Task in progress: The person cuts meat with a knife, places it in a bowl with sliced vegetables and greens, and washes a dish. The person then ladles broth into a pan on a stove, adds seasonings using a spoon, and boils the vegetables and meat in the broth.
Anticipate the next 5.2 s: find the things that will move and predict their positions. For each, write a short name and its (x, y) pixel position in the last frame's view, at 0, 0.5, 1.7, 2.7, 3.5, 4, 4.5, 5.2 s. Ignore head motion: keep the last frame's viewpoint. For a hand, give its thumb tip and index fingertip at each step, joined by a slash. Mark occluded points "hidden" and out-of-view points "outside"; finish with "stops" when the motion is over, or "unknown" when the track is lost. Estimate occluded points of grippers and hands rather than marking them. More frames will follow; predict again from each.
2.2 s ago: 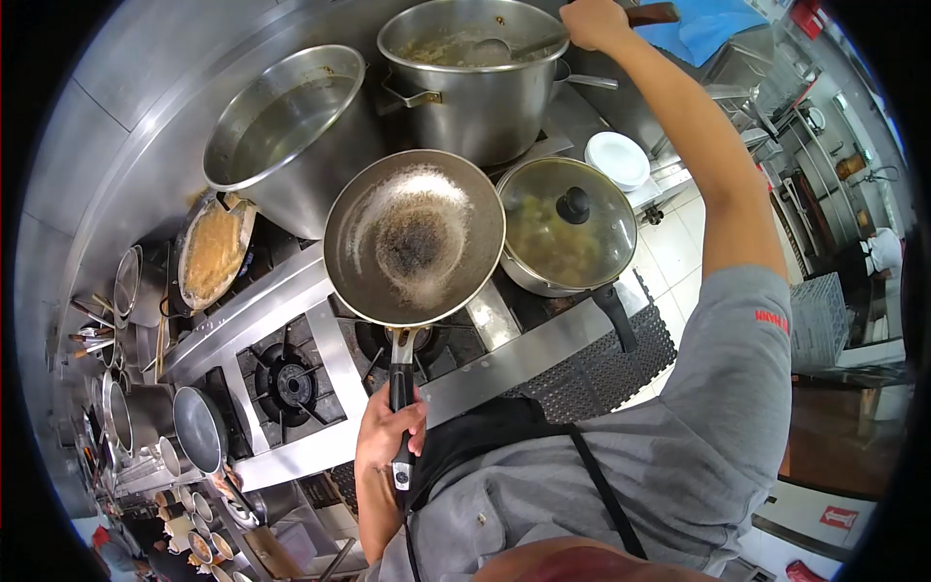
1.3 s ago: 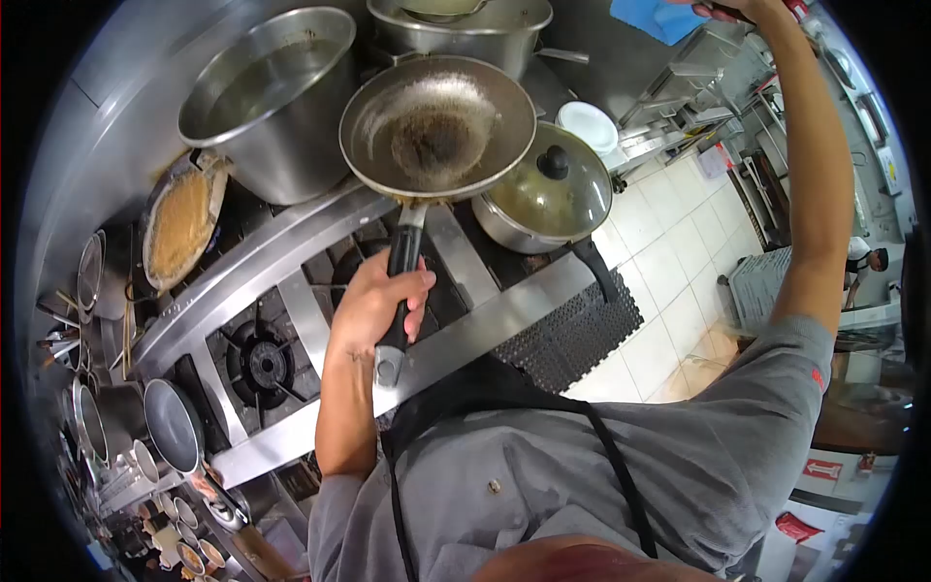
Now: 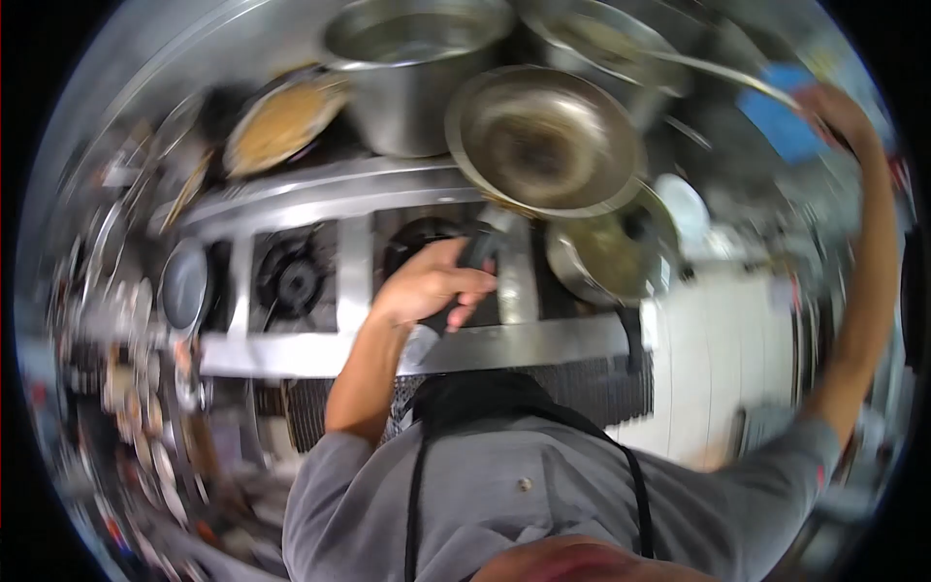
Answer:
worn metal frying pan with black handle: (544, 143) (462, 245) (439, 251) (438, 263) stops
long steel ladle with wooden grip: (720, 70) (708, 84) (701, 95) (704, 77) (711, 66) (704, 67) (687, 77) (690, 73)
round mesh strainer with wire handle: (180, 124) (180, 124) (180, 124) (166, 129) (498, 178) (438, 227) (459, 251) (472, 258)
left hand: (492, 286)/(483, 277) (449, 376)/(442, 370) (364, 368)/(366, 357) (140, 252)/(146, 250) (430, 348)/(430, 355) (397, 371)/(393, 370) (419, 390)/(411, 395) (438, 379)/(433, 377)
right hand: (794, 97)/(796, 105) (744, 102)/(747, 90) (730, 142)/(729, 117) (704, 72)/(709, 75) (741, 77)/(745, 83) (737, 72)/(734, 64) (718, 78)/(718, 73) (710, 76)/(713, 75)

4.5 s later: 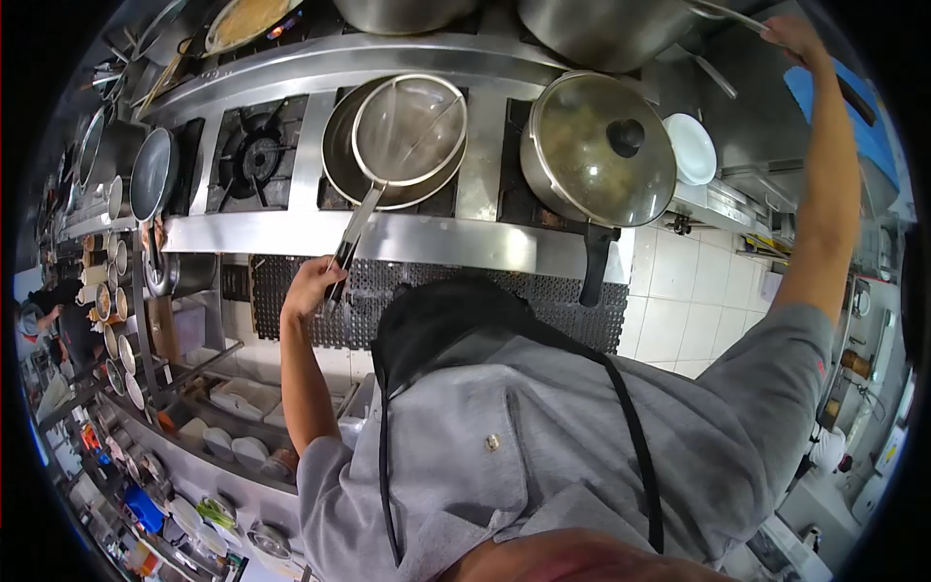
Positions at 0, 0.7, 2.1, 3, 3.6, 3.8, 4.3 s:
long steel ladle with wooden grip: (727, 15) (728, 3) hidden (585, 32) outside outside outside
round mesh strainer with wire handle: (409, 129) (402, 137) (462, 70) (392, 147) (385, 144) (388, 138) (410, 127)
left hand: (343, 276)/(335, 280) (353, 265)/(350, 262) (369, 214)/(370, 206) (340, 275)/(341, 275) (360, 284)/(362, 275) (367, 278)/(367, 271) (370, 262)/(367, 258)

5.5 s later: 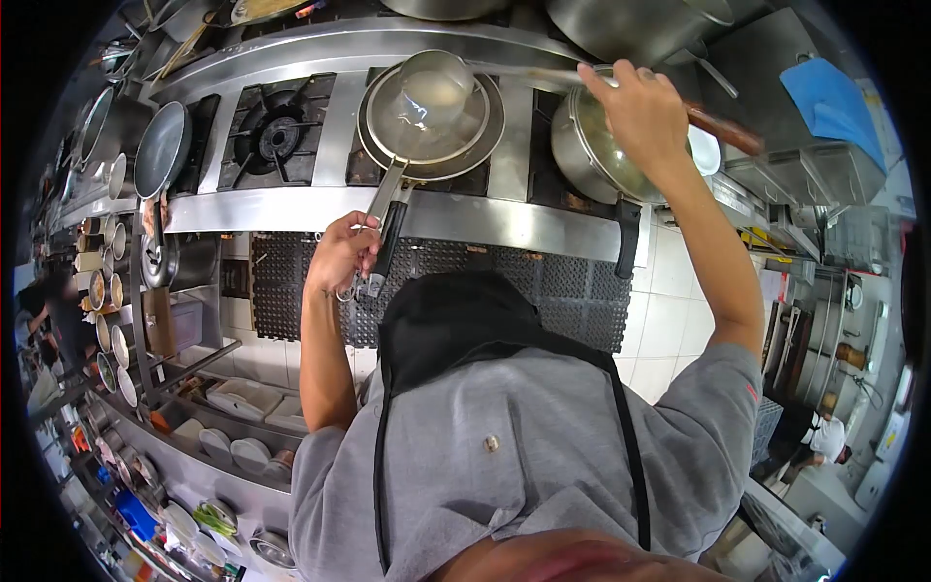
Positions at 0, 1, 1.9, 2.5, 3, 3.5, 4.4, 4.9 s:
long steel ladle with wooden grip: (567, 77) (725, 14) (702, 9) (598, 49) outside (733, 17) (717, 3) (583, 69)
round mesh strainer with wire handle: (426, 115) (456, 95) (453, 101) (440, 109) (452, 93) (449, 94) (452, 91) (440, 112)
left hand: (378, 234)/(377, 224) (413, 228)/(409, 223) (387, 231)/(386, 222) (380, 230)/(379, 222) (399, 223)/(396, 219) (405, 226)/(401, 222) (392, 227)/(391, 220) (388, 236)/(385, 228)
right hand: (617, 99)/(591, 70) (739, 20)/(741, 22) (766, 49)/(756, 43) (668, 82)/(650, 57) (755, 2)/(760, 4) (748, 24)/(748, 27) (776, 40)/(769, 34) (630, 92)/(610, 68)

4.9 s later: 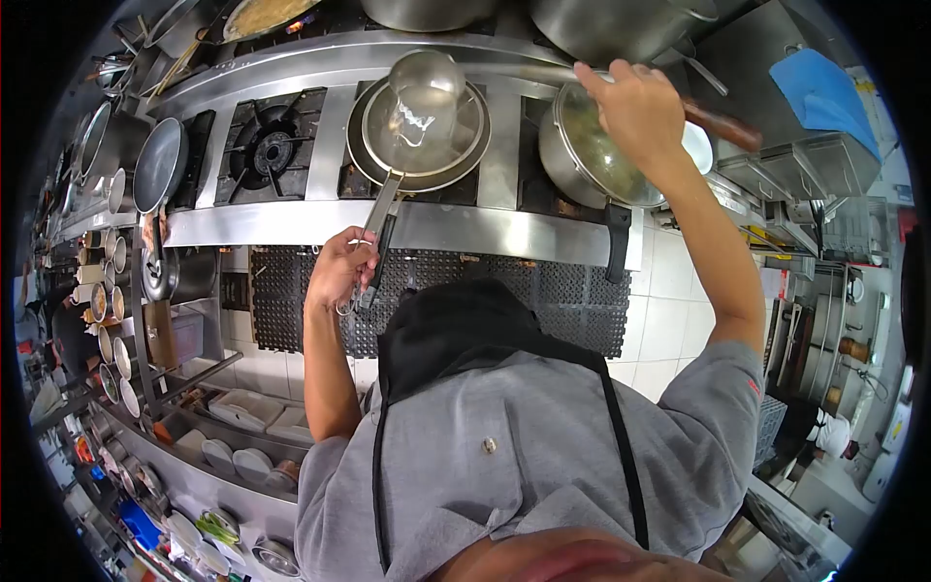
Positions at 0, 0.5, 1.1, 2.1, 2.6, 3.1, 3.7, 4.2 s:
long steel ladle with wooden grip: (560, 74) (784, 21) (715, 12) (605, 51) (590, 28) outside (731, 9) (782, 5)
round mesh strainer with wire handle: (423, 125) (431, 115) (431, 106) (423, 117) (412, 124) (428, 106) (428, 95) (434, 94)
left hand: (376, 248)/(374, 240) (392, 247)/(389, 243) (399, 240)/(395, 235) (367, 243)/(368, 235) (367, 243)/(368, 236) (386, 240)/(383, 234) (389, 228)/(385, 223) (378, 229)/(377, 222)
right hand: (608, 95)/(587, 72) (770, 10)/(775, 14) (738, 20)/(744, 26) (674, 69)/(660, 57) (683, 71)/(657, 34) outside (753, 21)/(753, 22) (801, 19)/(800, 21)

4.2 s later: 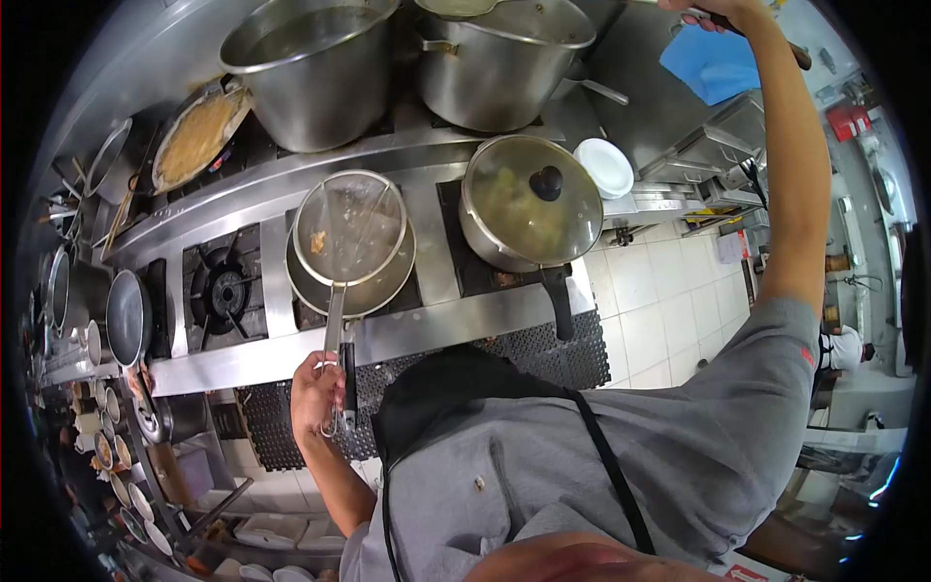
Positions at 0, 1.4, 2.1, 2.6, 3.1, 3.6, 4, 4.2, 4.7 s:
long steel ladle with wooden grip: (647, 3) (576, 13) (605, 3) (569, 27) (450, 189) (651, 10) (557, 27) (576, 33) outside
round mesh strainer with wire handle: (349, 227) (346, 228) (350, 222) (360, 224) (344, 257) (345, 242) (352, 236) (349, 234) (348, 244)
left hand: (338, 367)/(336, 359) (354, 365)/(352, 360) (354, 360)/(351, 354) (349, 362)/(347, 354) (345, 376)/(341, 368) (353, 378)/(350, 371) (366, 374)/(363, 370) (366, 370)/(363, 365) unknown
right hand: (671, 9)/(670, 12) (597, 17)/(599, 15) (649, 9)/(649, 12) (643, 33)/(641, 37) (499, 187)/(478, 169) (656, 17)/(654, 5) (571, 19)/(572, 16) (585, 27)/(595, 31) outside

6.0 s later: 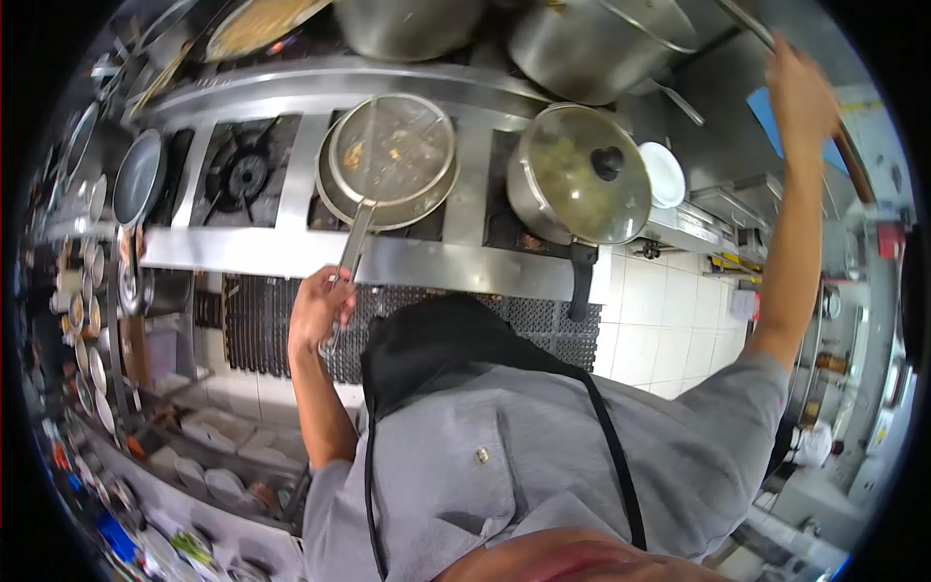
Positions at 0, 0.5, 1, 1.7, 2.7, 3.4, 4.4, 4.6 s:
long steel ladle with wooden grip: (749, 23) (665, 31) (726, 27) (568, 103) (525, 270) (477, 446) (511, 405) (462, 343)
round mesh strainer with wire handle: (391, 150) (401, 142) (416, 131) (389, 161) (361, 226) (386, 577) (270, 474) (161, 382)
left hand: (351, 284)/(350, 278) (369, 285)/(366, 278) (372, 276)/(371, 268) (332, 279)/(335, 265) (349, 362)/(347, 348) (465, 559)/(457, 560) (392, 506)/(375, 497) (280, 448)/(265, 437)
right hand: (772, 53)/(769, 35) (683, 29)/(684, 25) (762, 49)/(765, 58) (627, 119)/(630, 119) (523, 314)/(526, 309) (525, 445)/(519, 440) (559, 442)/(544, 436) (513, 402)/(494, 395)

